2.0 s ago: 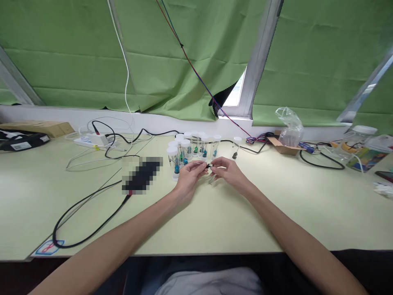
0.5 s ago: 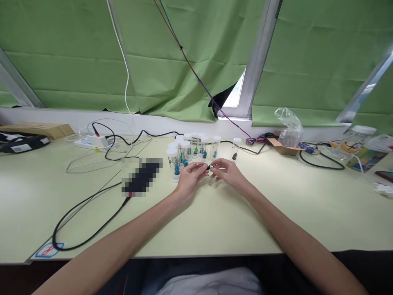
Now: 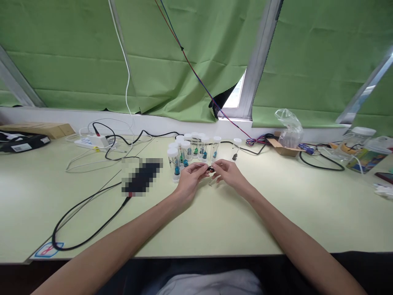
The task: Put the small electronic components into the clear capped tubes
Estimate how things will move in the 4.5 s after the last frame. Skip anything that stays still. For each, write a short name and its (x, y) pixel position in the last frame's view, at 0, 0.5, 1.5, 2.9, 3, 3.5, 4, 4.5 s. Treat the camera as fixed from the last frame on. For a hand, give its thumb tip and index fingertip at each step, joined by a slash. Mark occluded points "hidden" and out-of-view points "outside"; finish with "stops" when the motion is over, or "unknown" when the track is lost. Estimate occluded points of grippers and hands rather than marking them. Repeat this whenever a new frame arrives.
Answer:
right hand: (211, 165)/(212, 168) (210, 166)/(212, 168) (210, 165)/(212, 168) (209, 169)/(213, 167) (209, 170)/(213, 167) (211, 161)/(214, 168) (208, 169)/(213, 168) (212, 162)/(213, 177)

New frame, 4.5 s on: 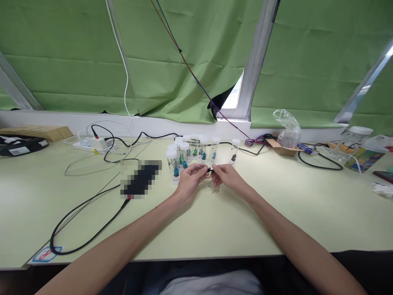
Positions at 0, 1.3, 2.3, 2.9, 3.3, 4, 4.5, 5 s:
right hand: (211, 163)/(212, 178) (208, 171)/(211, 166) (210, 167)/(211, 167) (208, 171)/(210, 167) (210, 164)/(211, 170) (210, 166)/(211, 169) (208, 171)/(210, 168) (210, 166)/(210, 170)

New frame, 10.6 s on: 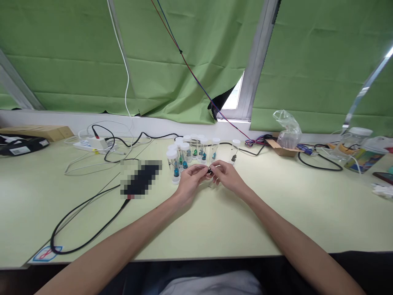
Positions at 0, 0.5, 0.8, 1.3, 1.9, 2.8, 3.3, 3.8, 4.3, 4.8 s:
right hand: (209, 167)/(210, 170) (209, 169)/(211, 169) (209, 169)/(210, 169) (209, 167)/(210, 170) (210, 168)/(210, 169) (209, 171)/(211, 170) (209, 172)/(210, 170) (214, 163)/(214, 167) (215, 165)/(222, 155) (212, 170)/(214, 159)

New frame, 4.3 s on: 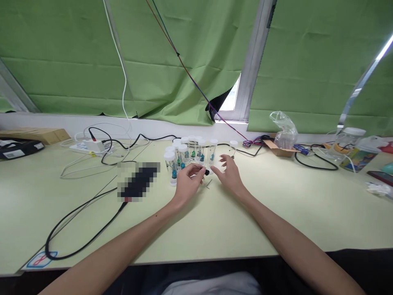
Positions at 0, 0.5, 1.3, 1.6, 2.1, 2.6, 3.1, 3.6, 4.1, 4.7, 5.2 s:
right hand: (213, 167)/(220, 157) (210, 172)/(212, 160) (212, 175)/(209, 169) stops

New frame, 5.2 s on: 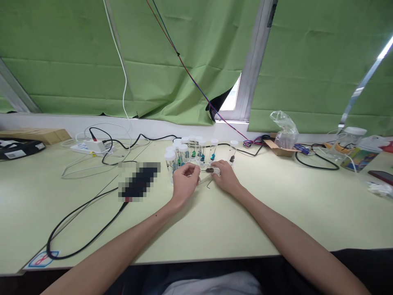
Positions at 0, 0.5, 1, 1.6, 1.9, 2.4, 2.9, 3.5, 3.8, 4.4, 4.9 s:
right hand: (214, 174)/(209, 166) (214, 174)/(209, 167) (214, 173)/(210, 166) (214, 173)/(211, 166) (216, 173)/(211, 166) (217, 173)/(212, 166) (214, 174)/(209, 167) (211, 175)/(206, 167) (209, 177)/(204, 169) (207, 177)/(203, 171) (212, 171)/(211, 165)

